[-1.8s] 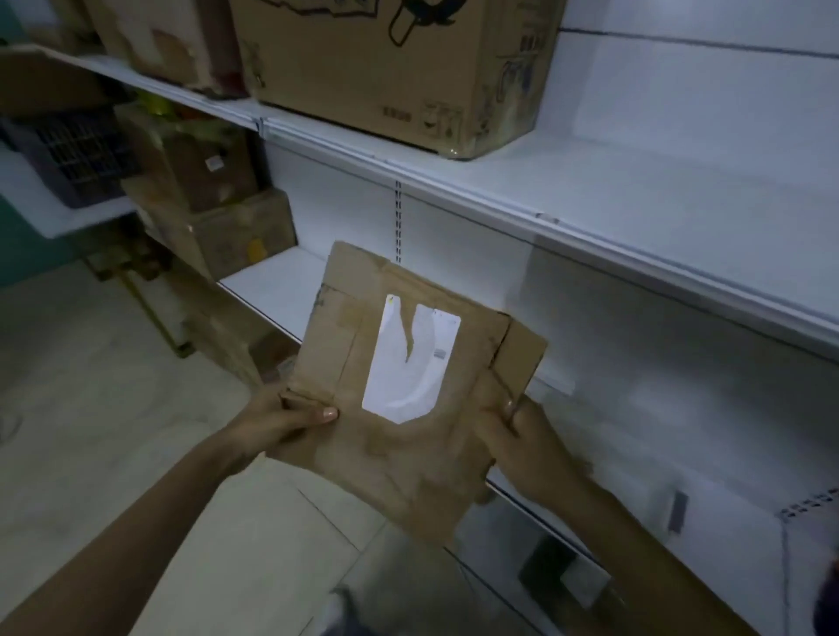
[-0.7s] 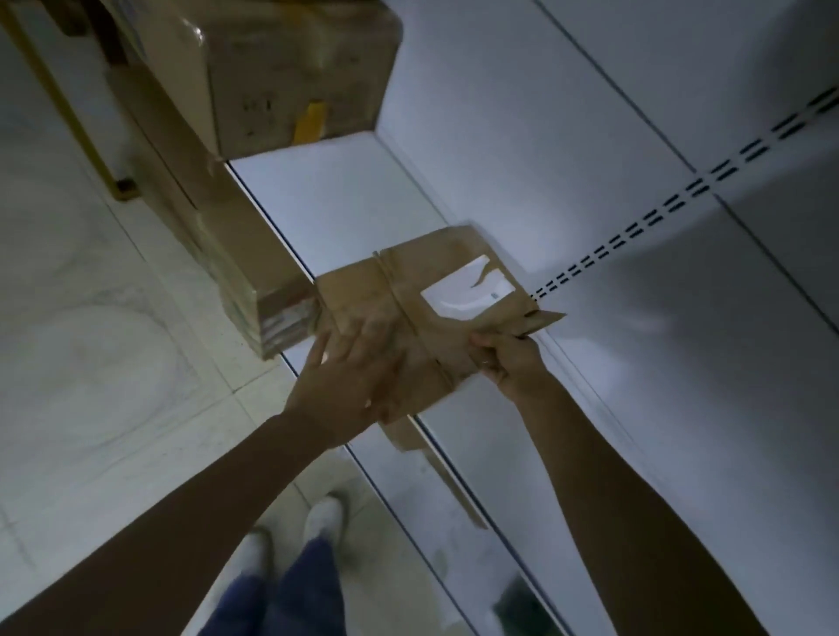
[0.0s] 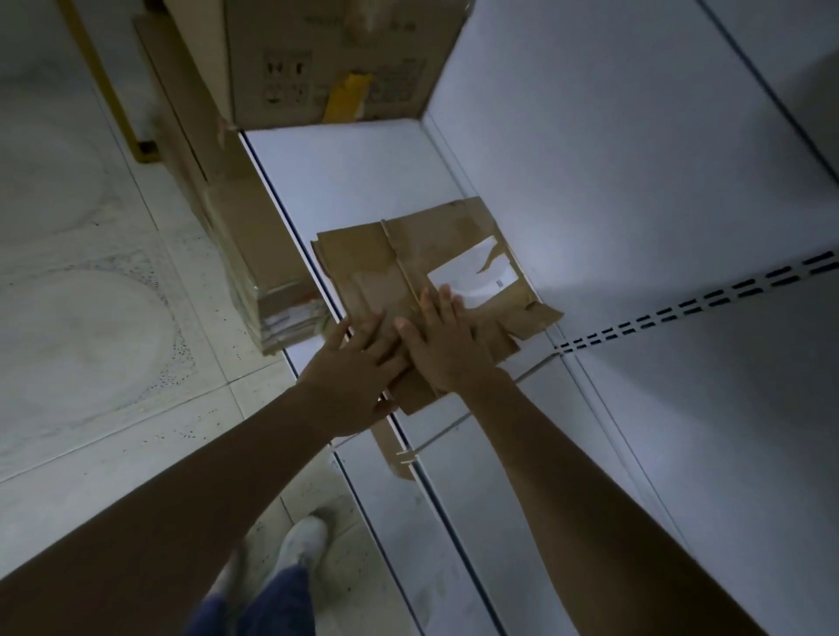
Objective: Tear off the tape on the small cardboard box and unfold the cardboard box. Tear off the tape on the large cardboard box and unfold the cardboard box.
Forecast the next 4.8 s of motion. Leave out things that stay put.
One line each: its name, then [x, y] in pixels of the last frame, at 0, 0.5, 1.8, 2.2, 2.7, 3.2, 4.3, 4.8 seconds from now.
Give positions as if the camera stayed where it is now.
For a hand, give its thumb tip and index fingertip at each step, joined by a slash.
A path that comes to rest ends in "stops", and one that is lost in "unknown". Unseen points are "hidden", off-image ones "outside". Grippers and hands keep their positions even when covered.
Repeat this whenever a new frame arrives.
small flattened cardboard box with white label: [426, 295] [533, 465] stops
left hand: [401, 400]/[419, 338] [346, 421]/[384, 331] unknown
right hand: [398, 320]/[425, 288] [446, 343]/[513, 291] unknown

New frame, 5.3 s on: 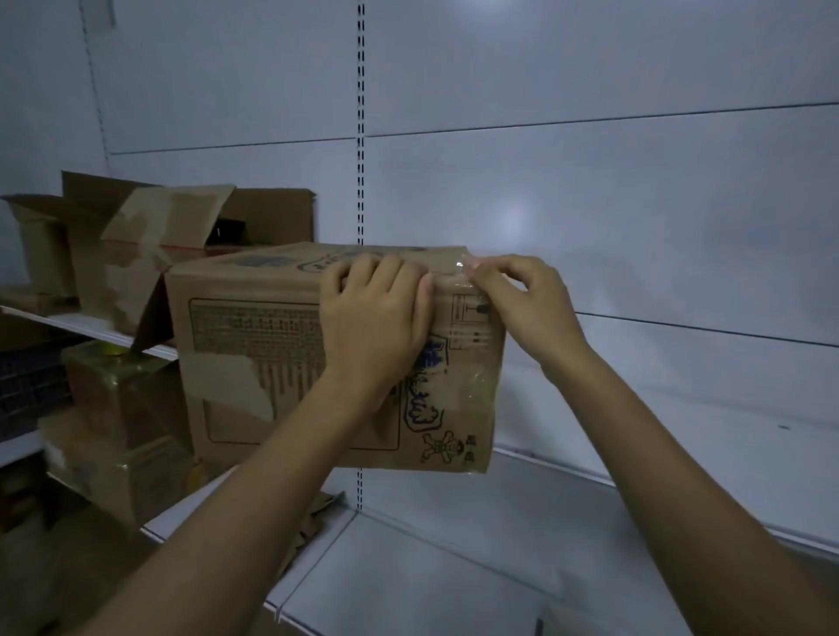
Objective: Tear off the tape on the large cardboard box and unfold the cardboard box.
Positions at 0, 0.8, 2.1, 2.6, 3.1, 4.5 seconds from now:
long crumpled strip of clear tape: [465, 269] [488, 277] [498, 291] [488, 290] [482, 291] [498, 297]
left hand: [422, 272]/[412, 280] [419, 268]/[407, 275] [406, 259]/[396, 279] [409, 257]/[395, 277] [408, 257]/[395, 279] [434, 278]/[408, 276]
right hand: [467, 256]/[463, 264] [540, 254]/[508, 252] [517, 244]/[509, 240] [442, 270]/[459, 279] [474, 239]/[470, 258] [455, 264]/[467, 277]

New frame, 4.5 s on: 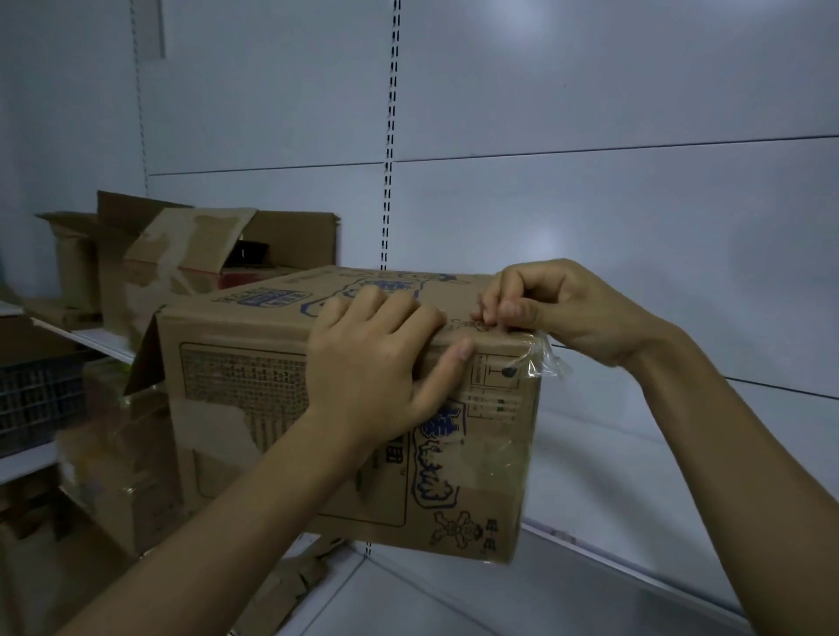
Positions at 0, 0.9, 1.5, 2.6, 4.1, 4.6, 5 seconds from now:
large printed cardboard box: [347, 409] [354, 411] [344, 407] [336, 408] [331, 412] [325, 410] [325, 416]
long crumpled strip of clear tape: [540, 354] [533, 347] [542, 354] [524, 365] [526, 481] [511, 467] [502, 448]
left hand: [462, 327]/[430, 319] [483, 350]/[483, 282] [483, 377]/[483, 308] [480, 375]/[481, 307] [464, 359]/[474, 305] [451, 354]/[459, 302] [449, 354]/[455, 301]
right hand: [488, 310]/[501, 325] [523, 329]/[479, 292] [549, 319]/[525, 336] [506, 382]/[539, 309] [511, 330]/[506, 388] [451, 494]/[527, 396] [488, 457]/[511, 390]

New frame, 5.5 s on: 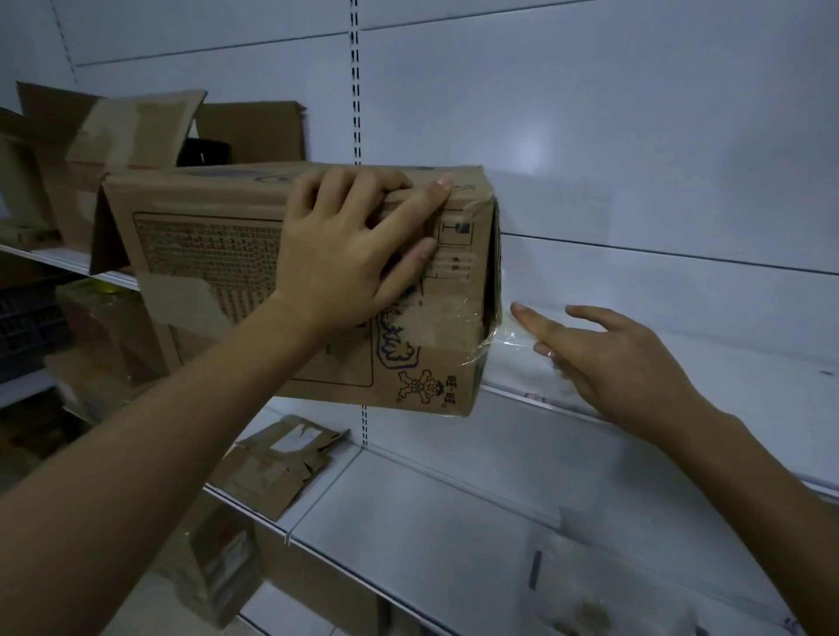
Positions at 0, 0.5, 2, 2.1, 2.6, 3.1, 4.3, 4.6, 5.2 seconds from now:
large printed cardboard box: [302, 286] [302, 288] [304, 290] [303, 290] [312, 290] [309, 292] [303, 288] [351, 276] [347, 279]
long crumpled strip of clear tape: [511, 338] [515, 355] [528, 342] [527, 341] [536, 352] [534, 353] [517, 354] [479, 369] [467, 365]
left hand: [426, 226]/[428, 166] [431, 221]/[434, 163] [420, 222]/[422, 163] [421, 224]/[424, 164] [428, 221]/[429, 166] [428, 220]/[430, 164] [417, 226]/[417, 159] [403, 237]/[357, 184] [487, 199]/[423, 167]
right hand: [563, 342]/[527, 301] [461, 382]/[488, 427] [448, 377]/[485, 415] [463, 379]/[482, 414] [448, 436]/[458, 463] [445, 409]/[437, 430] [485, 429]/[496, 460] [556, 437]/[543, 458] [431, 350]/[488, 331]

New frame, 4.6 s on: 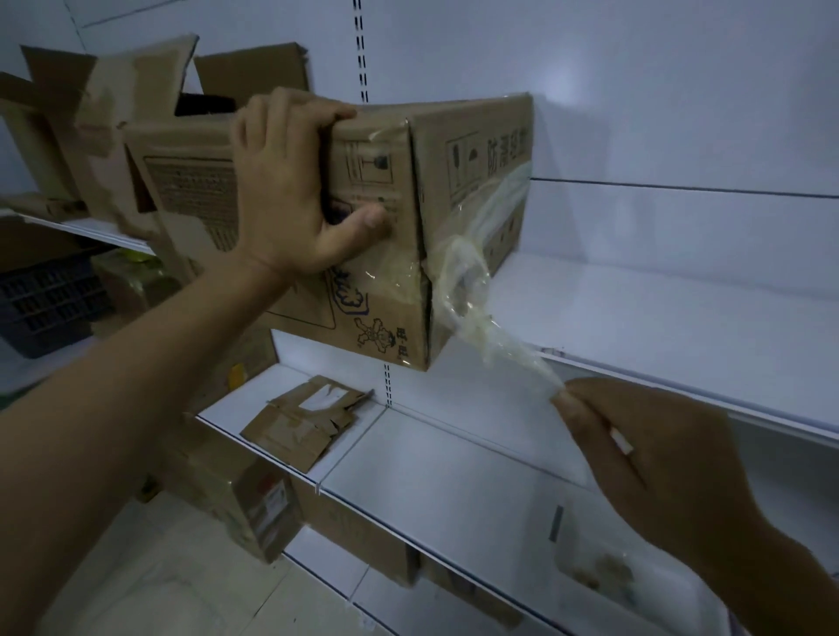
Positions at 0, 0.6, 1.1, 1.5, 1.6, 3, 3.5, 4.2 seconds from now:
large printed cardboard box: [341, 223] [339, 227] [342, 230] [348, 226] [348, 221] [254, 223] [247, 219] [269, 224]
long crumpled strip of clear tape: [485, 321] [465, 315] [490, 283] [632, 265] [597, 299] [459, 336] [449, 291] hidden
left hand: [391, 172]/[345, 118] [490, 122]/[420, 94] [440, 119]/[430, 71] [394, 115]/[399, 72] [394, 115]/[399, 76] [360, 176]/[353, 92] [366, 181]/[357, 96] [357, 308]/[329, 237]
right hand: [567, 393]/[555, 416] [418, 296]/[492, 278] [482, 284]/[488, 311] [649, 283]/[622, 286] [656, 283]/[624, 250] [393, 359]/[380, 376] [399, 257]/[416, 249] [410, 258]/[430, 239]

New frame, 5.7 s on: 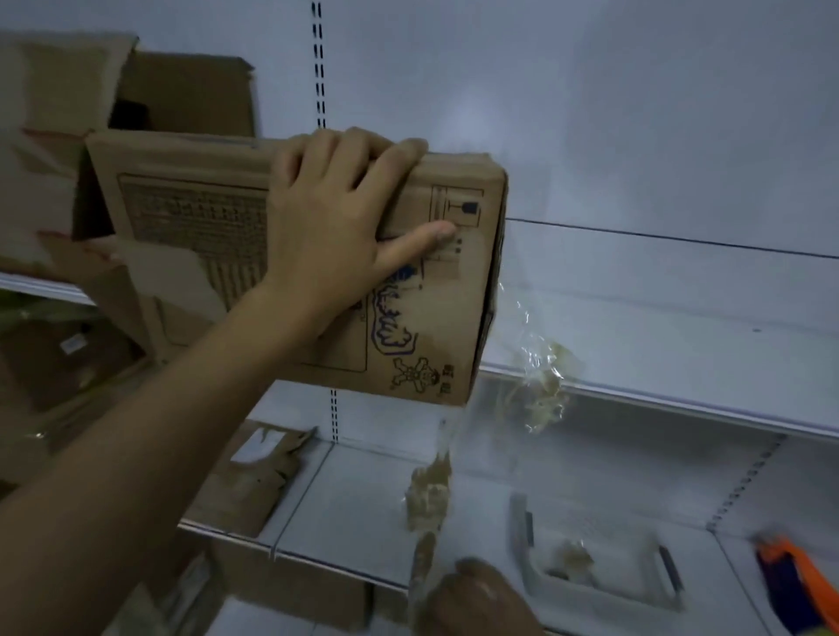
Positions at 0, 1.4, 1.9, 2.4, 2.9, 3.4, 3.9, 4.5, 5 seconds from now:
large printed cardboard box: [302, 265] [391, 256] [396, 257] [371, 256] [312, 251] [361, 254] [401, 255] [444, 228] [375, 270]
long crumpled strip of clear tape: [540, 374] [555, 376] [522, 380] [518, 372] [483, 390] [529, 368] [489, 342] [561, 304] [459, 412]
tape strip with brown paper residue: [427, 505] [473, 512] [481, 511] [486, 500] [473, 230] [486, 241] [473, 252] [606, 172] [452, 264]
left hand: [443, 205]/[401, 137] [460, 317]/[387, 216] [456, 307]/[368, 235] [448, 317]/[378, 257] [448, 323]/[393, 249] [434, 287]/[372, 217] [445, 198]/[403, 152] [243, 44]/outside [442, 186]/[427, 115]
right hand: [445, 584]/[391, 598] [467, 466]/[464, 475] [520, 504]/[518, 485] [523, 436]/[528, 433] [458, 225]/[437, 222] [507, 201]/[507, 213] [458, 261]/[472, 281] [572, 204]/[568, 202] [414, 282]/[430, 302]

